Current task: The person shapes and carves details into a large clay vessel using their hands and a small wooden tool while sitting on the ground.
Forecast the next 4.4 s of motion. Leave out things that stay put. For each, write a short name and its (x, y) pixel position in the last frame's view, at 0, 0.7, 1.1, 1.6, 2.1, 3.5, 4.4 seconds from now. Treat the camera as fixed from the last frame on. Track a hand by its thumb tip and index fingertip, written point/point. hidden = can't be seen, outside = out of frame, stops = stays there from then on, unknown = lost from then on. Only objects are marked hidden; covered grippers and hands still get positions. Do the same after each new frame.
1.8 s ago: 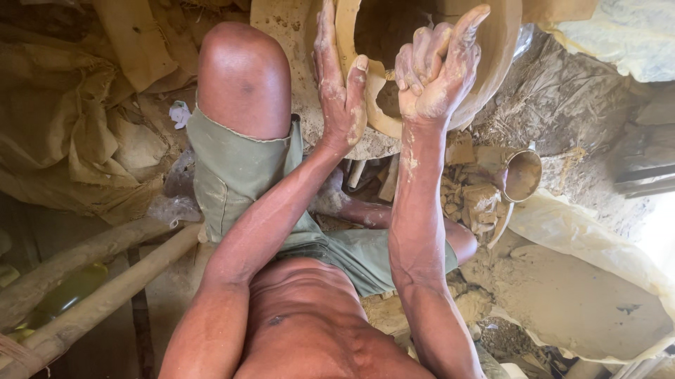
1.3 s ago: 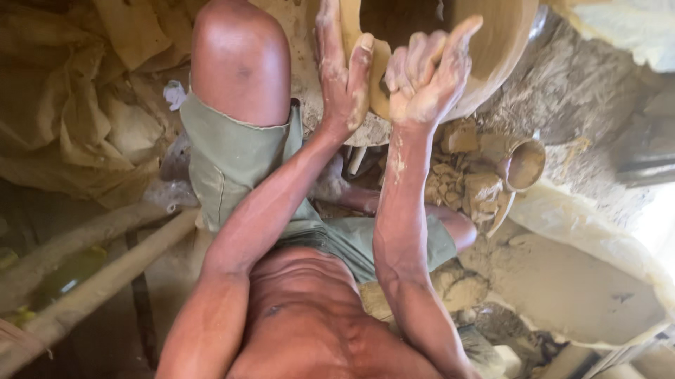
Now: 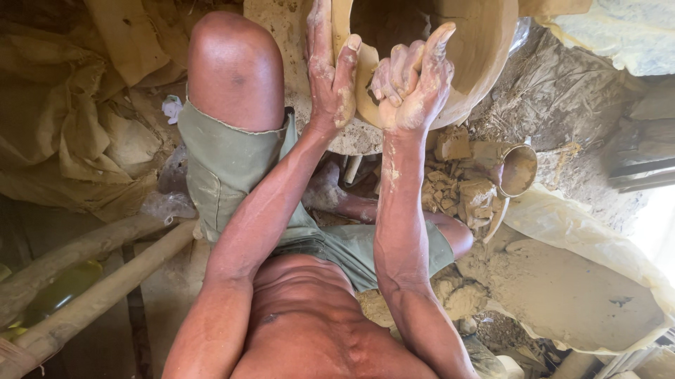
large clay vessel: (422, 42) (424, 43) (422, 50) (422, 50) (422, 50) (418, 68) (410, 54)
small wooden-handled carving knife: (374, 86) (452, 115) (430, 204) (391, 232) (406, 234) (403, 238) (418, 242)
left hand: (352, 43)/(327, 1) (365, 42)/outside (389, 78)/(407, 17) (424, 111)/(420, 123) (409, 246)/(411, 234) outside (423, 8)/outside
right hand: (456, 38)/(419, 86) (565, 118)/(508, 138) (506, 203)/(469, 216) (441, 217)/(415, 233) (459, 239)/(434, 241) (446, 226)/(426, 232) (455, 227)/(433, 232)

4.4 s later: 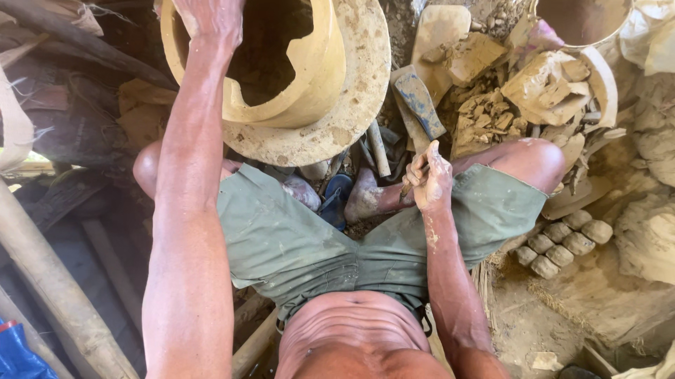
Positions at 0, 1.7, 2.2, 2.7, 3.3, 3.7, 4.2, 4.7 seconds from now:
large clay vessel: (256, 53) hidden (254, 35) (241, 34) (207, 35) (211, 40) (220, 57) (215, 54)
round pottery turntable: (283, 63) (283, 63) (283, 63) (270, 56) (259, 60) (261, 69) stops
small wooden-handled carving knife: (407, 189) (387, 193) (371, 178) (350, 131) (314, 30) (316, 6) (315, 20) (311, 65)
right hand: (439, 146)/(422, 168) (414, 150)/(401, 171) (392, 159)/(379, 165) (348, 146)/(354, 123) (319, 30)/(316, 39) outside (320, 28)/(318, 28) (307, 63)/(306, 54)

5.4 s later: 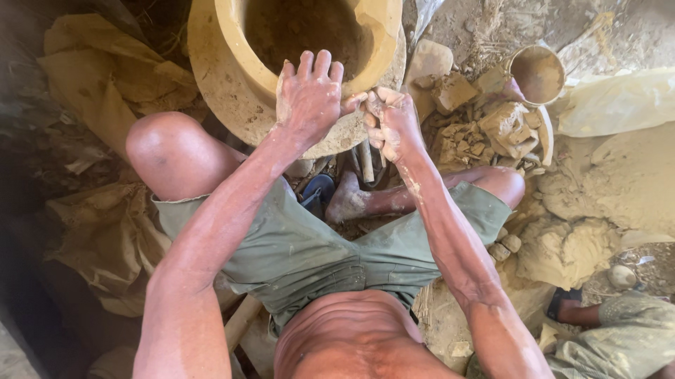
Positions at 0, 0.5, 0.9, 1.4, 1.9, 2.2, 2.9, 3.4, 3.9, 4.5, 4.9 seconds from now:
large clay vessel: (308, 37) (307, 39) (321, 41) (313, 56) (309, 46) (310, 55) (305, 64) (302, 55) stops
small wooden-handled carving knife: (366, 102) (390, 103) (428, 84) (455, 120) (403, 49) (406, 41) (380, 92) (359, 102) (366, 122) (425, 120) (530, 145)
left hand: (361, 109)/(335, 74) (352, 68)/(340, 26) (356, 79)/(336, 39) (337, 92)/(328, 45) (346, 123)/(320, 73) (349, 120)/(321, 74) (359, 108)/(327, 75) (360, 111)/(329, 85) (350, 107)/(335, 77) (323, 116)/(332, 46) (314, 124)/(298, 57)
right hand: (369, 94)/(362, 108) (384, 106)/(384, 106) (416, 93)/(430, 96) (470, 135)/(466, 125) (415, 52)/(415, 52) (420, 51)/(428, 39) (379, 87)/(380, 80) (359, 104)/(359, 116) (373, 121)/(369, 131) (421, 110)/(422, 109) (512, 153)/(528, 146)

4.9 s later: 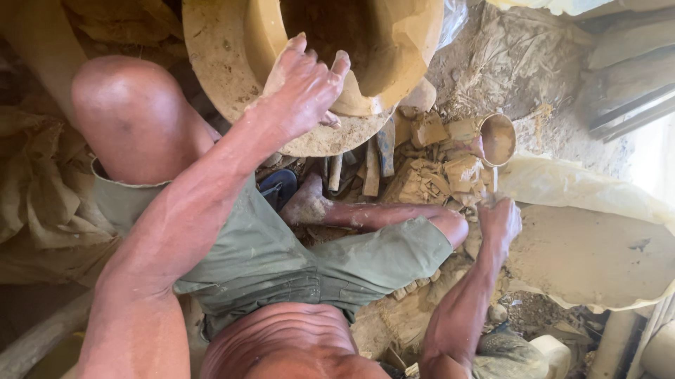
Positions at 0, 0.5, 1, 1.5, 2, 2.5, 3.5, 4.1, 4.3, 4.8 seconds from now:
large clay vessel: (343, 42) (347, 37) (332, 41) (325, 47) (322, 48) (314, 35) (336, 17) (338, 25) (336, 24) (326, 22)
small wooden-handled carving knife: (494, 192) (434, 67) (422, 73) (411, 85) (385, 99) (387, 107) (493, 171) (431, 41) (413, 71) (394, 107)
left hand: (330, 121)/(336, 45) (337, 115)/(332, 63) (352, 122)/(335, 53) (353, 124)/(333, 55) (352, 120)/(331, 55) (356, 119)/(334, 53) (345, 127)/(317, 90) (353, 128)/(324, 92) (358, 126)/(326, 91) (364, 123)/(336, 95)
right hand: (479, 195)/(491, 192) (442, 71)/(442, 72) (427, 76)/(438, 72) (408, 93)/(411, 89) (388, 106)/(384, 111) (396, 115)/(384, 122) (474, 163)/(470, 163) (436, 52)/(437, 48) (414, 70)/(413, 67) (405, 105)/(396, 120)

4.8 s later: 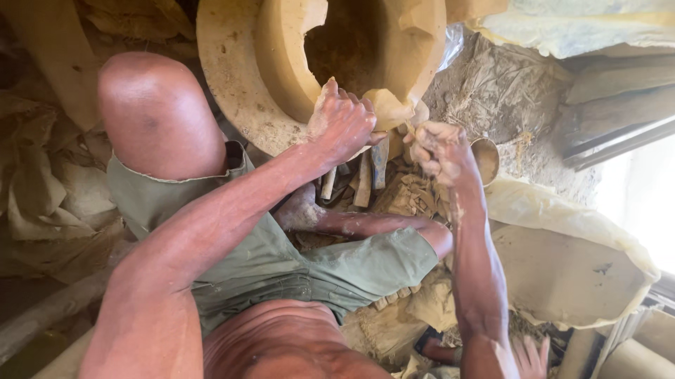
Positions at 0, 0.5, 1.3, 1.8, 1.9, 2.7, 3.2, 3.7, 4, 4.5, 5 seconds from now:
large clay vessel: (350, 47) (343, 48) (352, 47) (349, 43) (347, 44) (348, 43) (349, 44) (344, 48) (340, 48) (339, 46) (330, 42)
small wooden-handled carving knife: (410, 128) (448, 203) (411, 150) (417, 94) (417, 88) (412, 92) (414, 92) (410, 93) (408, 95) (395, 113) (388, 121)
left hand: (379, 141)/(353, 114) (370, 147)/(359, 108) (377, 143)/(362, 102) (344, 136)/(342, 97) (347, 135)/(343, 96) (347, 131)/(333, 89) (345, 129)/(333, 91) (345, 130)/(330, 88) (353, 128)/(333, 90) (352, 137)/(329, 99) (354, 138)/(328, 98)
right hand: (421, 127)/(411, 140) (459, 197)/(443, 206) (416, 155)/(410, 150) (425, 102)/(424, 105) (425, 102)/(429, 94) (419, 111)/(430, 96) (423, 106)/(428, 97) (413, 105)/(421, 98) (408, 105)/(414, 96) (393, 117)/(390, 116) (384, 120)/(377, 132)

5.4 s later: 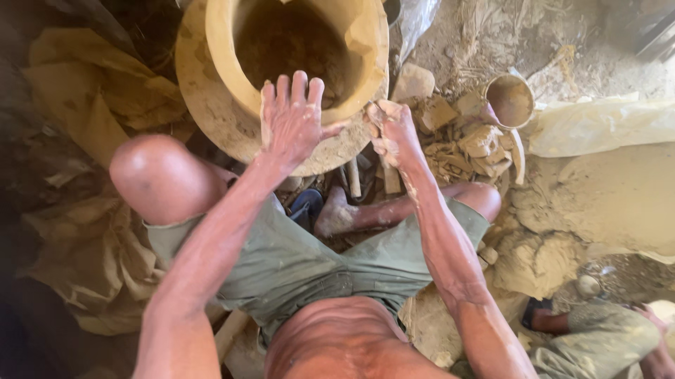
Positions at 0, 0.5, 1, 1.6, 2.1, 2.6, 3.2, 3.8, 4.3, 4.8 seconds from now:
large clay vessel: (296, 51) (300, 51) (310, 40) (299, 49) (306, 63) (313, 60) (311, 52) (314, 60) (305, 54) (301, 52)
small wooden-handled carving knife: (373, 106) (379, 91) (367, 125) (391, 59) (513, 135) (422, 69) (413, 44) (395, 67) (372, 78) (342, 116)
left hand: (349, 129)/(318, 80) (320, 124)/(226, 88) (331, 116)/(237, 80) (317, 115)/(229, 83) (322, 121)/(233, 87) (331, 124)/(235, 83) (326, 116)/(237, 83) (326, 117)/(242, 98) (322, 113)/(237, 95) (324, 115)/(238, 92)
right hand: (369, 102)/(367, 119) (378, 90)/(375, 106) (373, 135)/(365, 151) (368, 62)/(389, 62) (483, 150)/(504, 149) (433, 81)/(427, 82) (430, 62)/(442, 30) (402, 78)/(410, 71) (373, 82)/(374, 98) (351, 116)/(348, 131)

